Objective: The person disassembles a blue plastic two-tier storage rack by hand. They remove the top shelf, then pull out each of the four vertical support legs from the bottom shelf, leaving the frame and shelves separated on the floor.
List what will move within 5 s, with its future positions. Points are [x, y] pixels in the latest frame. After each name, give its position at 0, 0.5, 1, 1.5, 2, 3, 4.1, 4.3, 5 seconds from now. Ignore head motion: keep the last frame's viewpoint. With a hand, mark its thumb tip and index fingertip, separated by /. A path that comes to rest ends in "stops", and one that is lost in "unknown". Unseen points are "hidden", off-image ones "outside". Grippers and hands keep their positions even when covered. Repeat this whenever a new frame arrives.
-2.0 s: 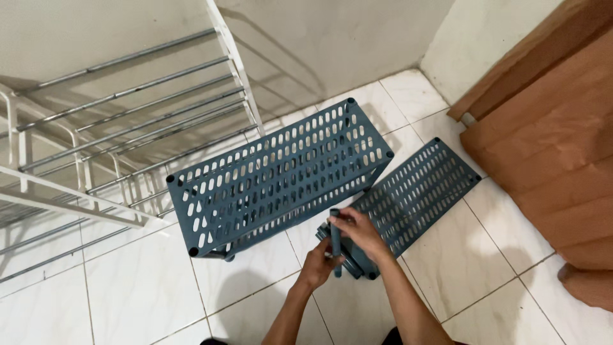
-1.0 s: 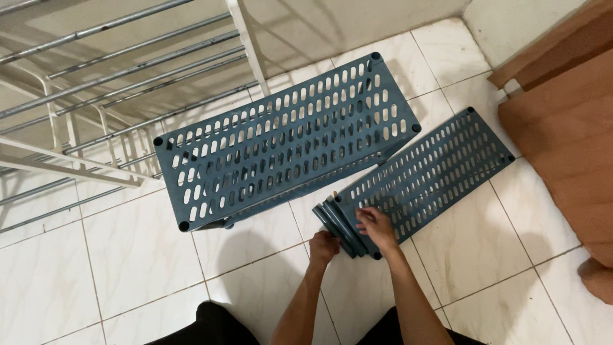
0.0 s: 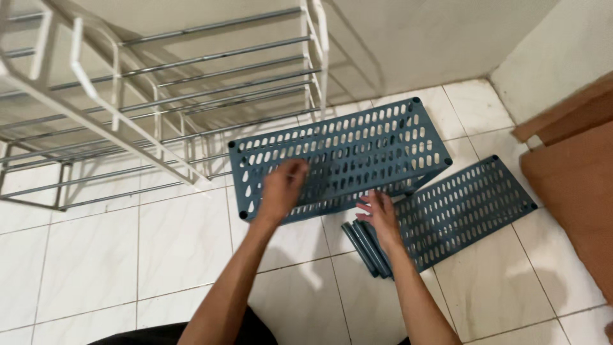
blue plastic two-tier rack: [340, 161] [344, 160] [348, 160] [351, 165] [366, 176] [405, 181] [421, 171] [417, 168] [412, 167]
left hand: [303, 170]/[303, 166] [267, 221]/[254, 204] [278, 233]/[272, 234] [277, 242]/[277, 234] [268, 185]/[281, 192] [322, 204]/[320, 203] [362, 211]/[355, 208] [360, 211]/[353, 207] [344, 210]/[336, 210]
right hand: [374, 194]/[370, 192] [360, 183]/[357, 185] [280, 216]/[282, 210] [284, 225]/[287, 218] [337, 233]/[339, 221] [448, 228]/[428, 211] [462, 230]/[455, 216] [436, 230]/[452, 212] [430, 230]/[449, 210]

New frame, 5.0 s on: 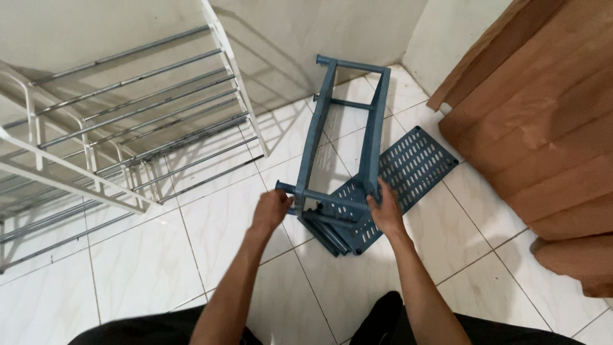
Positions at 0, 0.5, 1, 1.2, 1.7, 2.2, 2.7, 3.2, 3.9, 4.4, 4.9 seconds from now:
left hand: [294, 199]/[288, 202] [302, 204]/[300, 187] [305, 205]/[301, 193] [304, 205]/[300, 192] [305, 206]/[300, 194] [311, 202]/[306, 188] [308, 203]/[304, 190] [306, 202]/[303, 187] [306, 202]/[302, 190] [309, 203]/[304, 190] [304, 201]/[301, 190]
right hand: [369, 197]/[380, 176] [322, 207]/[326, 197] [321, 207]/[325, 206] [320, 206]/[323, 203] [324, 209]/[325, 208] [328, 209]/[335, 209] [330, 206]/[329, 204] [326, 208]/[332, 207] [323, 208]/[327, 201] [332, 212]/[337, 211] [331, 209]/[333, 203]

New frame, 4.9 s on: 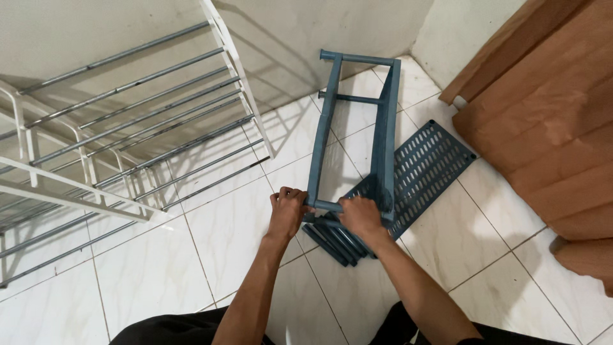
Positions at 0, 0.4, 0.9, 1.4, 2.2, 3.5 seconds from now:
left hand: [312, 208]/[308, 197] [312, 210]/[307, 197] [311, 209]/[305, 195] [353, 219]/[349, 196] [366, 220]/[355, 200] [354, 221]/[350, 213]
right hand: [340, 215]/[342, 207] [337, 215]/[339, 212] [331, 215]/[339, 203] [390, 190]/[393, 184] [383, 193]/[382, 187] [378, 204]/[378, 190]

